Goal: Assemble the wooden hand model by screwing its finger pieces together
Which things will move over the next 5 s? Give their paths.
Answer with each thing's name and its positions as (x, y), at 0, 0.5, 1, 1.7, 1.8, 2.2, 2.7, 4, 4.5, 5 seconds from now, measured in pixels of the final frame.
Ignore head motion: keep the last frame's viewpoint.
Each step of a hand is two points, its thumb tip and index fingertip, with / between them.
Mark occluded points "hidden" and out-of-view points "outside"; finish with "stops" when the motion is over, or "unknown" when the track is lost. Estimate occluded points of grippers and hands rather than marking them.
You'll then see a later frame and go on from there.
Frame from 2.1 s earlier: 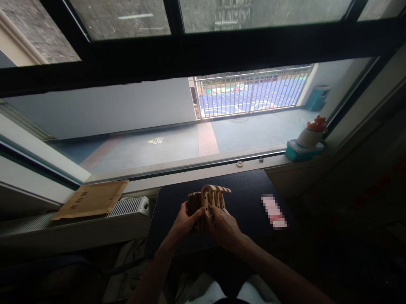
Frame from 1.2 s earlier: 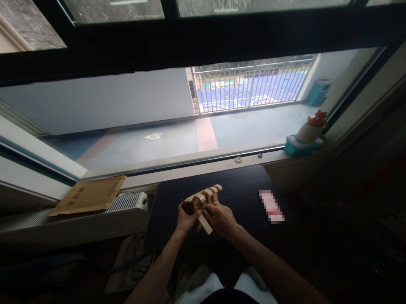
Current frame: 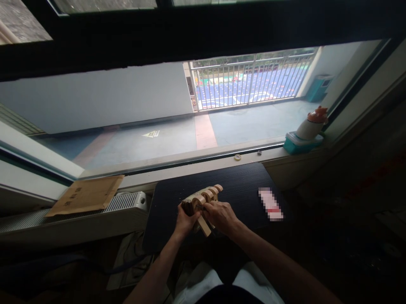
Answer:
right hand: (206, 210)/(204, 210) (207, 211)/(206, 208) (208, 209)/(207, 213) (209, 208)/(208, 211) (207, 209)/(208, 211) (208, 210)/(209, 212) (209, 210)/(207, 208) (210, 209)/(212, 217) (212, 210)/(210, 212) (211, 211)/(211, 206)

